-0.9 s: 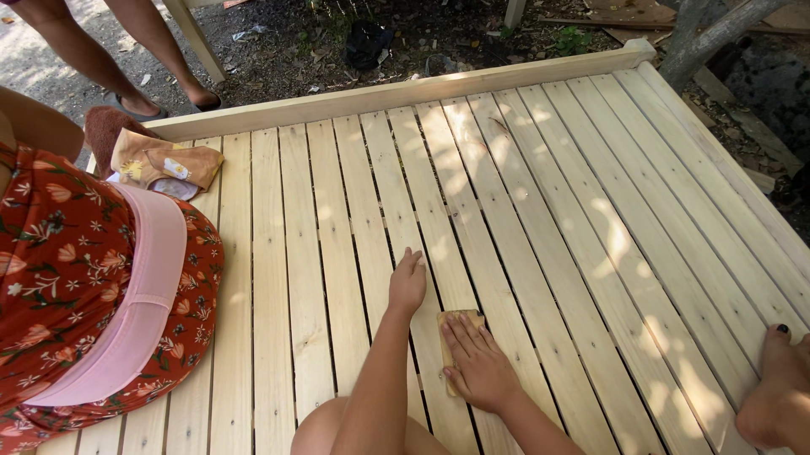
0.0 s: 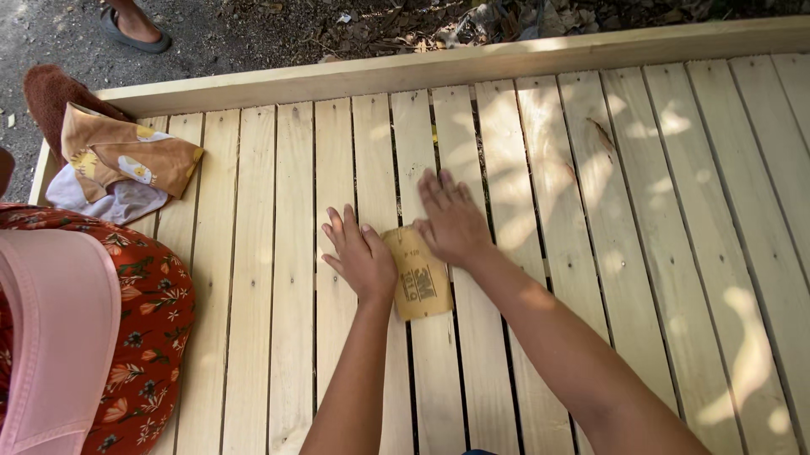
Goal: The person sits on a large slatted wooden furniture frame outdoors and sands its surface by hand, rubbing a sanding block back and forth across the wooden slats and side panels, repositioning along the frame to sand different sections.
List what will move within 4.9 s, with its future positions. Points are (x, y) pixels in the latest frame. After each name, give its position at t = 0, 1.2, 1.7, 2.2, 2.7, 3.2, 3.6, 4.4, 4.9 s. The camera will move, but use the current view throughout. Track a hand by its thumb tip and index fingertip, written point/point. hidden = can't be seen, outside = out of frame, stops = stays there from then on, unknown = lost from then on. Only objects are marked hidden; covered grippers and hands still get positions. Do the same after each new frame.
tan sandpaper sheet with dark grit side: (416, 272) (416, 272) (416, 272) (416, 272) (462, 281) (538, 212) (584, 225) (618, 229) (565, 117)
left hand: (364, 229)/(346, 208) (393, 197)/(351, 180) (424, 150)/(382, 132) (408, 202)/(377, 177) (508, 301)/(443, 259) (514, 210)/(507, 184) (537, 200)/(520, 173) (451, 231)/(442, 211) (446, 228)/(415, 198)
right hand: (416, 222)/(416, 182) (506, 197)/(502, 159) (513, 195)/(509, 159) (558, 183)/(569, 147) (518, 254)/(512, 214) (550, 238)/(536, 190) (575, 200)/(547, 191) (550, 251)/(543, 217) (499, 149)/(502, 116)

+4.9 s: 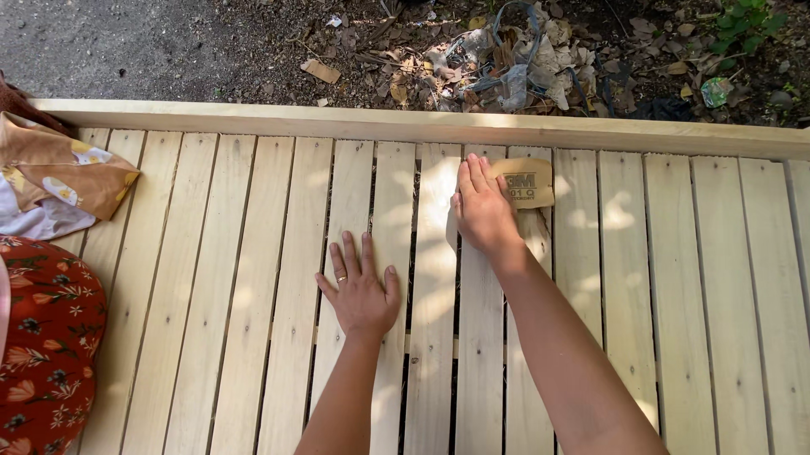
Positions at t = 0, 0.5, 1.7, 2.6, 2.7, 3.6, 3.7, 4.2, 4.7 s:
tan sandpaper sheet with dark grit side: (518, 183) (516, 322) (503, 234) (502, 255) (501, 258) (513, 201) (513, 200) (505, 208) (551, 344)
right hand: (455, 197)/(464, 163) (467, 339)/(459, 301) (470, 258)/(468, 253) (469, 283)/(472, 285) (467, 285)/(473, 288) (463, 220)/(465, 217) (466, 226)/(465, 220) (487, 247)/(472, 218) (498, 347)/(494, 312)

